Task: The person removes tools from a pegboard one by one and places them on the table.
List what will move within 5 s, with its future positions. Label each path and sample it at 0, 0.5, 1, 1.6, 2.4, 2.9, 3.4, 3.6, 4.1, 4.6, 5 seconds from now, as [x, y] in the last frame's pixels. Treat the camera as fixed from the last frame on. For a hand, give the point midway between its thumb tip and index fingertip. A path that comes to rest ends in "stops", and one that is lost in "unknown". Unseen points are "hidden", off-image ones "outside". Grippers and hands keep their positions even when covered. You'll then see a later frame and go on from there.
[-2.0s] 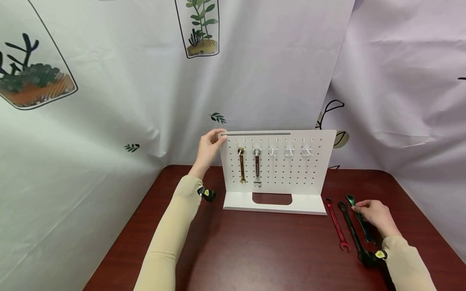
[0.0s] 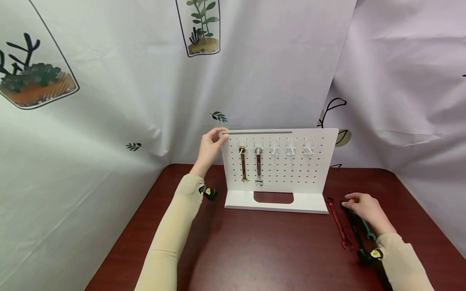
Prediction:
right hand: [345, 202] [326, 199] [295, 189] [272, 180] [257, 169] stops

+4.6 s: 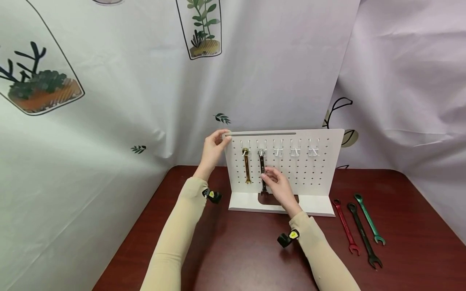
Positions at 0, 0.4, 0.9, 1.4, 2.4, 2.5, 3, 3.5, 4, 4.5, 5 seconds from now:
silver wrench: [263, 172] [263, 173] [262, 173] [263, 174] [263, 175] [263, 175] [262, 176] [262, 174] [265, 169] [281, 162] [310, 158]
right hand: [259, 173] [259, 173] [259, 174] [259, 174] [260, 176] [260, 176] [259, 177] [259, 175] [262, 170] [278, 163] [307, 159]

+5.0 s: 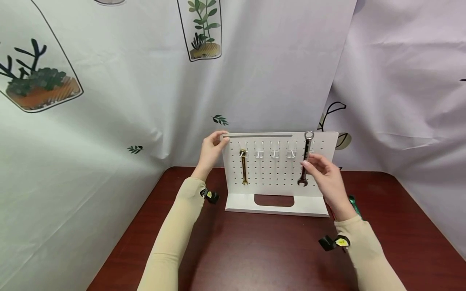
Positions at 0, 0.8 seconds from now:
silver wrench: [306, 159] [362, 162]
right hand: [304, 160] [360, 165]

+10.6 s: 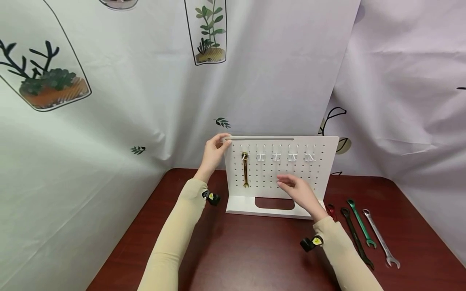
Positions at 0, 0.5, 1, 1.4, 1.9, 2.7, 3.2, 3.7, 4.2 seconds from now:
gold wrench: [245, 170] [245, 170] [245, 170] [244, 170] [245, 172] [245, 173] [246, 175] [244, 178] [252, 178]
right hand: [276, 181] [260, 175] [248, 172] [243, 172] [241, 175] [241, 175] [241, 177] [239, 180] [247, 179]

